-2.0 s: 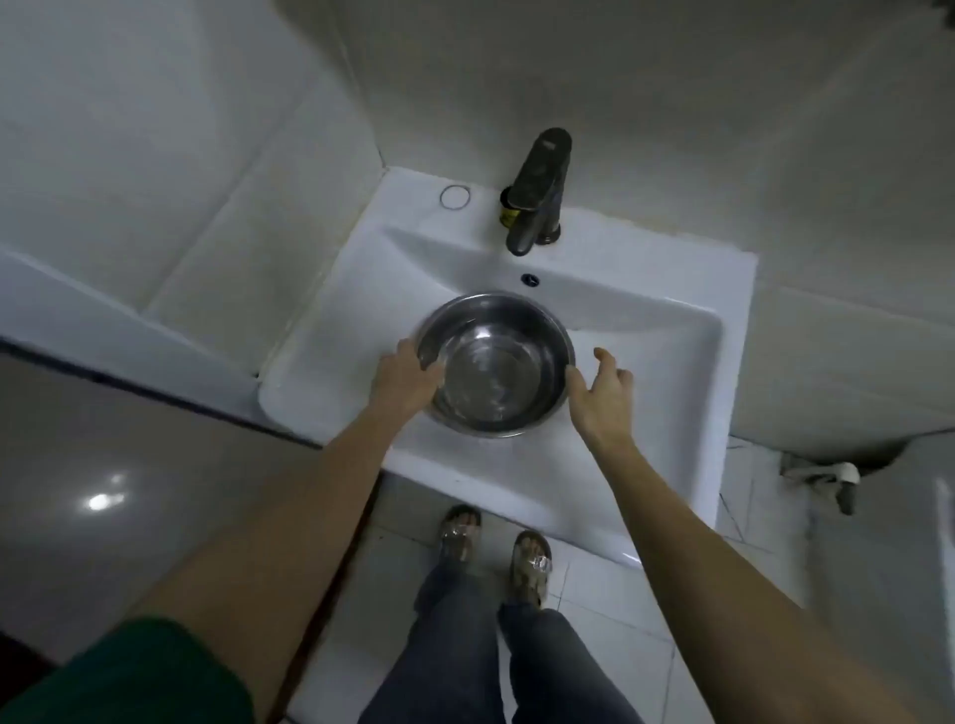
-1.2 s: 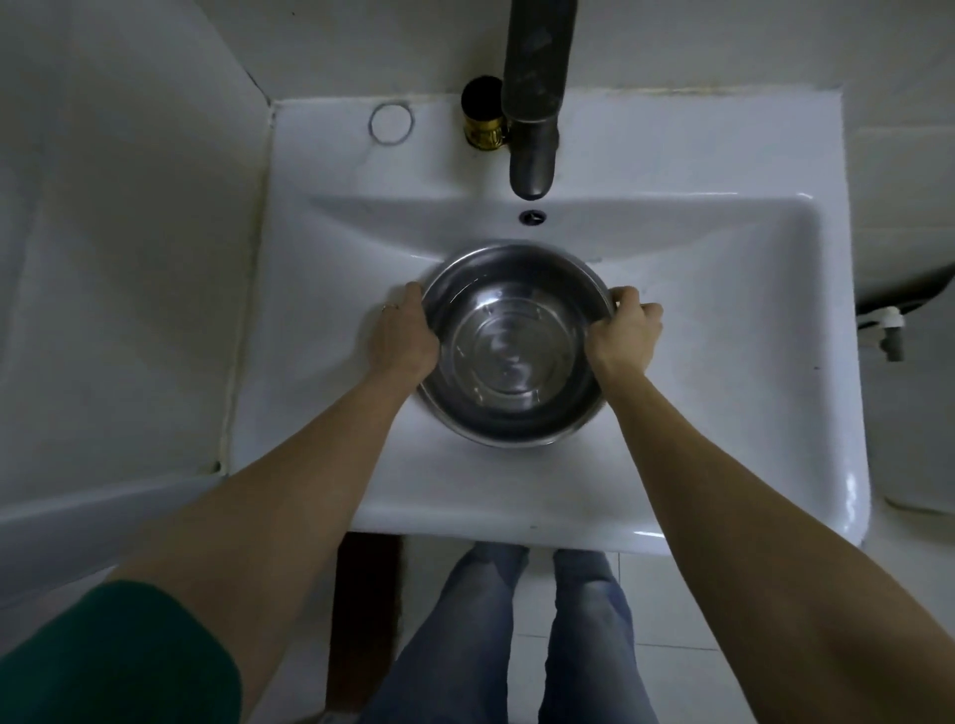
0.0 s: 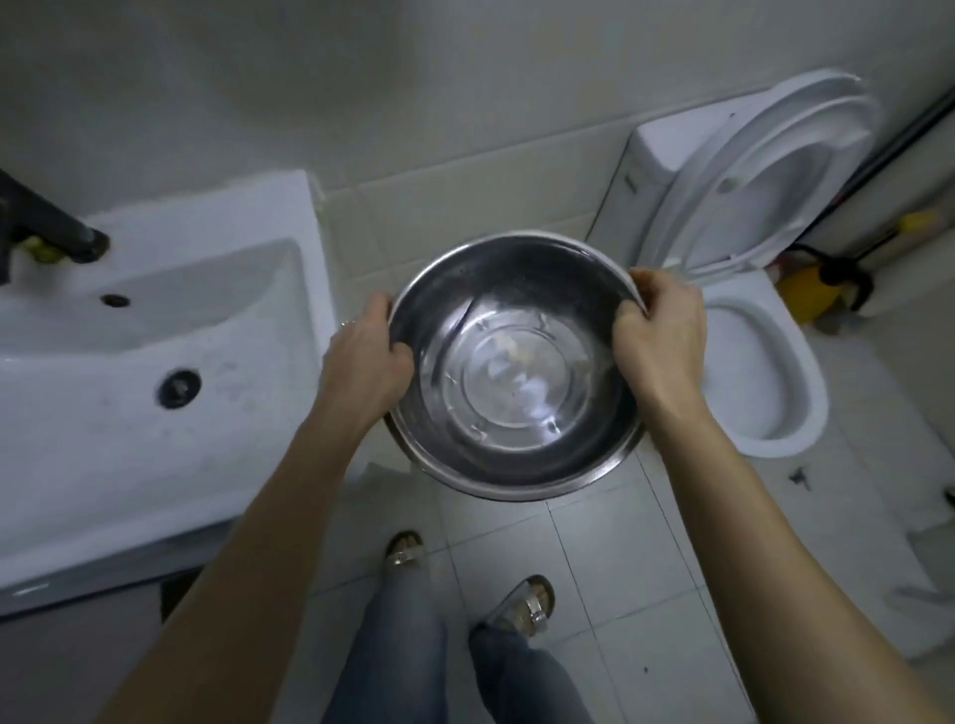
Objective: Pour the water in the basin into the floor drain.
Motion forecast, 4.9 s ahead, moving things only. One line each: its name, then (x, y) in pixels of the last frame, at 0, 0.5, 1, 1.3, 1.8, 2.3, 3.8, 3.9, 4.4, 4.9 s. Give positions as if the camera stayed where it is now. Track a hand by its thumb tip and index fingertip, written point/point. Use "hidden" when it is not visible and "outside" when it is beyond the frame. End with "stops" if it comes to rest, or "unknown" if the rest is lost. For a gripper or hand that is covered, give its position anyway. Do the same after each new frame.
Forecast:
stainless steel basin: (516, 366) (556, 351) (528, 367) (517, 384) (502, 381) stops
left hand: (395, 341)/(400, 304) (481, 324)/(481, 304) (479, 347)/(476, 334) (478, 370)/(472, 364) (471, 367)/(463, 359) (463, 367)/(455, 362) (460, 361)/(452, 358) stops
right hand: (627, 309)/(610, 273) (639, 336)/(637, 312) (577, 349)/(574, 334) (556, 363)/(552, 352) (531, 361)/(531, 356) stops

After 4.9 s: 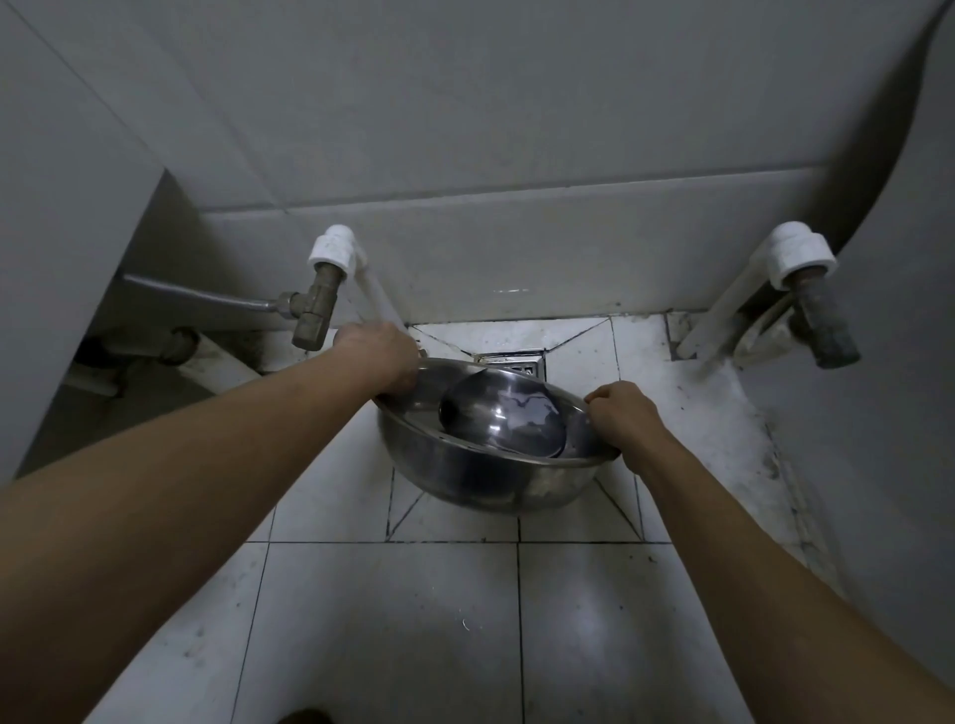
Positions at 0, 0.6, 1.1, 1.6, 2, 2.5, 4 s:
stainless steel basin: (495, 436) (498, 431) (492, 424) (489, 418) (482, 411) (471, 405) (455, 389)
left hand: (401, 362)/(391, 357) (399, 356)/(387, 363) (404, 349)/(391, 353) (413, 337)/(398, 342) (411, 325)/(396, 333) (412, 313)/(398, 315) (426, 268)/(416, 266)
right hand: (592, 405)/(585, 408) (593, 406)/(585, 412) (587, 409)/(578, 413) (583, 410)/(577, 416) (576, 408)/(570, 415) (565, 414)/(559, 416) (538, 440)/(528, 441)

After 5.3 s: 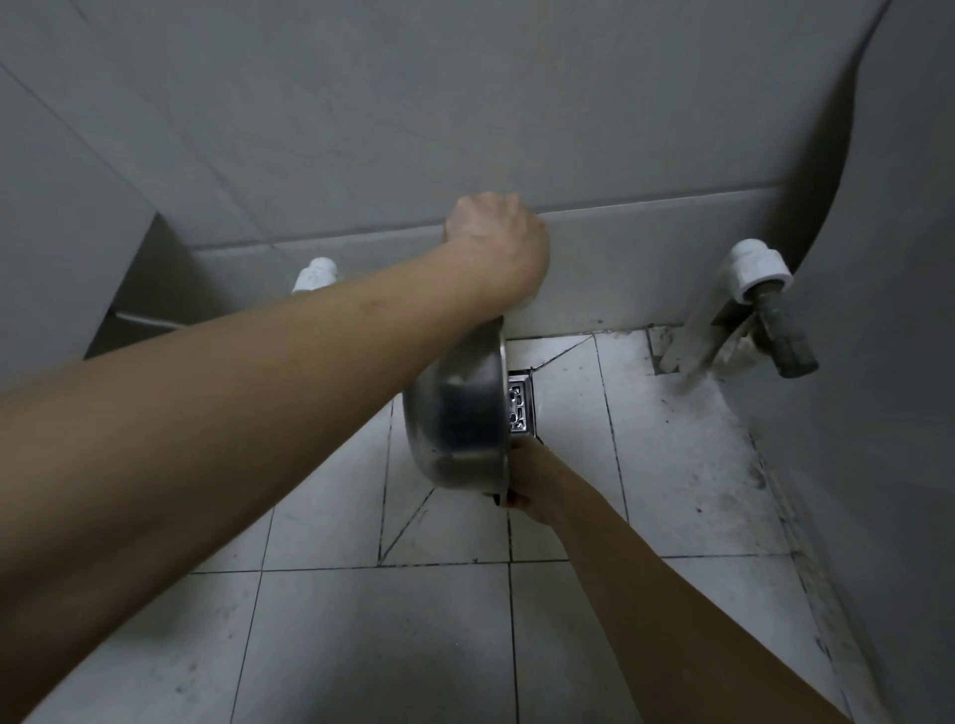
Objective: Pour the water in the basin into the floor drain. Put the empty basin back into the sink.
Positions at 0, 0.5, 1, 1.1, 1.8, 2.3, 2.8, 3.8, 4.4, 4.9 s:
stainless steel basin: (458, 396) (495, 389) (489, 394) (482, 396) (436, 369) (446, 317) hidden hidden hidden hidden
left hand: (505, 238)/(508, 231) (577, 238)/(584, 227) (566, 230)/(576, 221) (564, 232)/(574, 223) (366, 239)/(353, 230) (268, 270)/(272, 274) unknown
right hand: (486, 457)/(473, 467) (462, 445)/(468, 469) (478, 444)/(468, 444) (467, 447)/(463, 457) (549, 404)/(549, 431) (668, 193)/(655, 250) unknown

